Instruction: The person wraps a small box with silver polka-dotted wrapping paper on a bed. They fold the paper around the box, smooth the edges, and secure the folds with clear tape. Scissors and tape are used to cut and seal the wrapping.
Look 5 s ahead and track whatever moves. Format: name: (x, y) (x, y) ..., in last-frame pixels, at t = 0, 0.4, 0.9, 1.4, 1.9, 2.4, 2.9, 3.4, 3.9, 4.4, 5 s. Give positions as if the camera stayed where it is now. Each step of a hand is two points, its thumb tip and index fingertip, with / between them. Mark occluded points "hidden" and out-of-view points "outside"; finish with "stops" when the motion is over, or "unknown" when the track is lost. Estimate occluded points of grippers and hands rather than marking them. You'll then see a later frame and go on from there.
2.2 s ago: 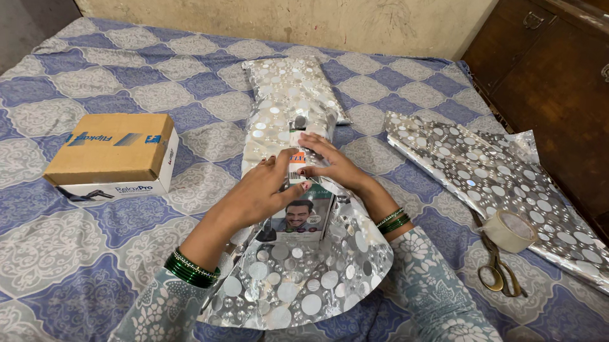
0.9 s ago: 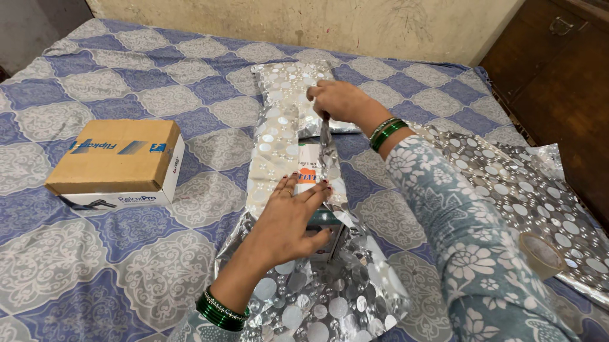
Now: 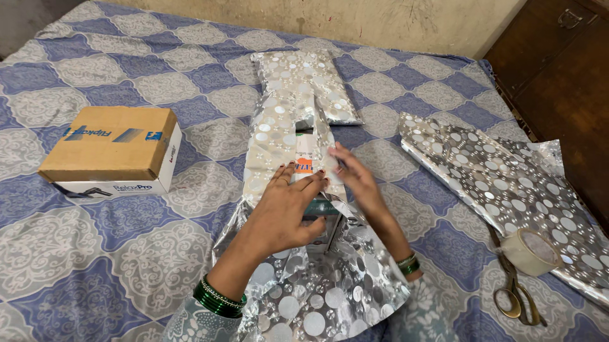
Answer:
silver polka-dotted wrapping paper sheet: (300, 219) (303, 225) (305, 227) (298, 232) (301, 233) (296, 239) (291, 244) (298, 239) (303, 228) (300, 214) (302, 215)
Kubra trimmer box stacked with an orange-and-white box: (309, 190) (316, 196) (317, 197) (314, 201) (312, 199) (311, 207) (310, 210) (310, 207) (310, 205) stops
left hand: (323, 222)/(323, 179) (318, 219)/(319, 183) (319, 213)/(321, 177) (313, 210)/(323, 178) (313, 209)/(324, 179) (314, 195)/(323, 194) (317, 196)/(322, 198) (313, 186)/(320, 186) (336, 133)/(309, 184) (332, 170)/(295, 162) (290, 164)/(299, 166)
right hand: (341, 166)/(333, 152) (331, 179)/(322, 157) (365, 325)/(413, 272) (343, 320)/(348, 324) (398, 217)/(384, 210) (327, 221)/(330, 213) (295, 261)/(318, 234) (326, 222)/(328, 219) (340, 183)/(335, 176) (333, 160)/(331, 155) (333, 178)/(333, 178)

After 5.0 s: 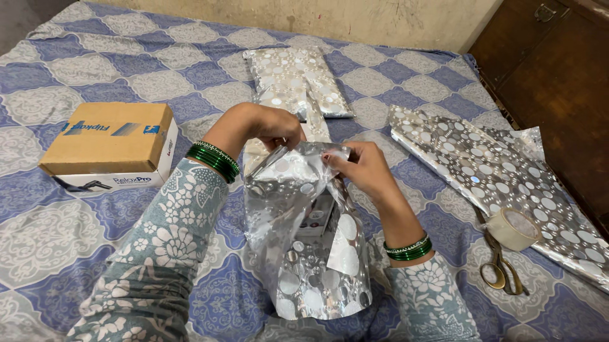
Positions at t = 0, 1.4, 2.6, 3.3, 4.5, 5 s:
silver polka-dotted wrapping paper sheet: (300, 195) (313, 215) (332, 227) (328, 233) (262, 243) (262, 243)
Kubra trimmer box stacked with an orange-and-white box: (312, 199) (312, 199) (312, 199) (312, 199) (294, 178) (291, 170)
left hand: (287, 148)/(295, 151) (200, 147)/(220, 129) (276, 176)/(281, 151) (310, 287)/(313, 235) (265, 160)/(254, 169) (262, 134)/(253, 169)
right hand: (326, 158)/(327, 159) (387, 227)/(366, 192) (271, 304)/(275, 248) (332, 215)/(353, 162) (331, 170)/(326, 171) (323, 142)/(317, 153)

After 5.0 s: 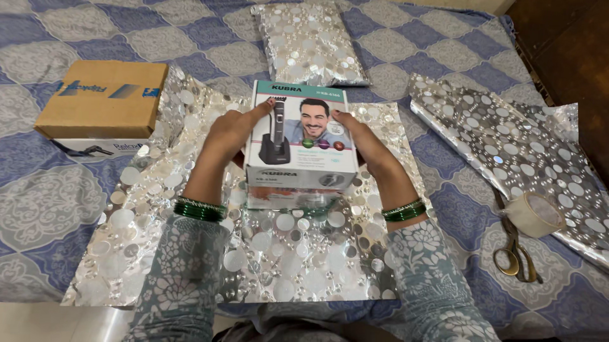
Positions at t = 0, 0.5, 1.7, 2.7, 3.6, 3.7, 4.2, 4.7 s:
silver polka-dotted wrapping paper sheet: (262, 217) (262, 217) (262, 217) (268, 219) (324, 210) (328, 212) (333, 204) (330, 202)
Kubra trimmer box stacked with an orange-and-white box: (300, 143) (295, 142) (297, 141) (282, 141) (302, 140) stops
left hand: (270, 102)/(259, 139) (248, 147)/(247, 124) (280, 174)/(259, 141) (89, 268)/(96, 270) (325, 105)/(315, 114) (325, 104)/(315, 116) (351, 146)/(343, 139) (267, 131)/(241, 102)
right hand: (337, 114)/(329, 125) (352, 147)/(331, 138) (326, 179)/(331, 158) (291, 167)/(299, 144) (332, 137)/(333, 112) (324, 137)/(337, 114) (332, 146)/(331, 142) (330, 146)/(330, 145)

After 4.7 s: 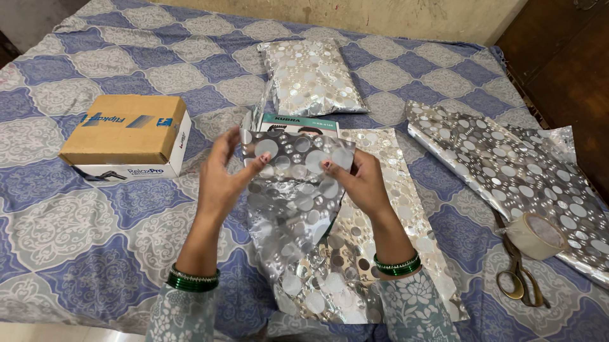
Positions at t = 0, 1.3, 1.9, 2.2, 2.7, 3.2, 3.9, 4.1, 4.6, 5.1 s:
left hand: (267, 154)/(243, 128) (304, 187)/(315, 164) (293, 189)/(318, 162) (303, 188)/(325, 157) (307, 188)/(325, 156) (309, 189)/(322, 160) (320, 215)/(315, 158) (317, 216)/(314, 158) (309, 206)/(315, 158) (315, 215)/(315, 159)
right hand: (326, 166)/(327, 166) (337, 165)/(355, 161) (331, 214)/(332, 218) (327, 192)/(342, 184) (343, 181)/(354, 169) (350, 182)/(362, 173) (299, 318)/(304, 263) (296, 322)/(308, 270) (291, 310)/(292, 243) (335, 312)/(316, 262)

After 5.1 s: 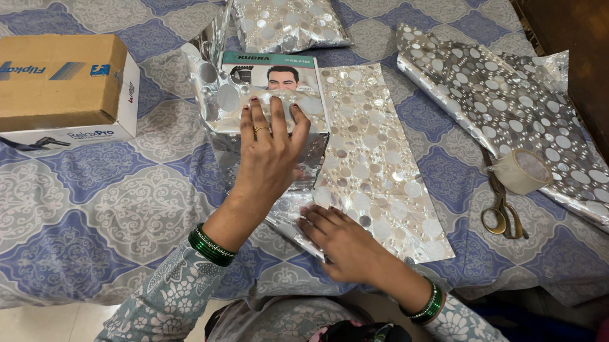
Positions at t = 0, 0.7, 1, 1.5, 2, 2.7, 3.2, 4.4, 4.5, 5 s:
silver polka-dotted wrapping paper sheet: (317, 166) (317, 167) (318, 165) (319, 165) (316, 157) (319, 138) (319, 151) (288, 133) (288, 135) (327, 146)
left hand: (297, 171)/(292, 106) (296, 173)/(292, 108) (297, 172)/(291, 107) (297, 170)/(294, 107) (296, 171)/(293, 107) (307, 166)/(292, 108) (307, 147)/(291, 107) (289, 141)/(293, 107) (287, 141)/(292, 107) (302, 146)/(294, 109)
right hand: (323, 265)/(301, 219) (304, 290)/(294, 226) (302, 287)/(308, 210) (323, 269)/(308, 220) (337, 218)/(333, 215) (325, 150)/(333, 152) (411, 175)/(419, 151) (333, 237)/(313, 230) (349, 248)/(332, 239) (401, 120)/(411, 124)

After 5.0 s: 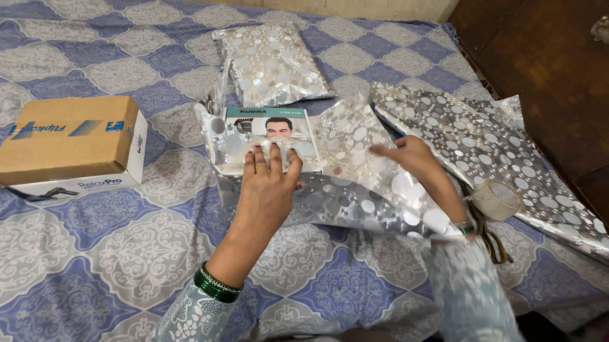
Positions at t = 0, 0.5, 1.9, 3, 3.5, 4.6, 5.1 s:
silver polka-dotted wrapping paper sheet: (319, 181) (322, 179) (283, 166) (279, 161) (274, 160) (271, 156) (272, 154)
left hand: (297, 181)/(289, 150) (292, 180)/(288, 151) (300, 178)/(289, 146) (301, 179)/(298, 145) (292, 181)/(303, 147) (305, 174)/(305, 157) (305, 173)/(307, 160)
right hand: (382, 155)/(390, 158) (365, 132)/(366, 134) (318, 164)/(296, 160) (313, 129)/(282, 127) (306, 139)/(285, 137) (312, 109)/(281, 123) (308, 105)/(292, 117)

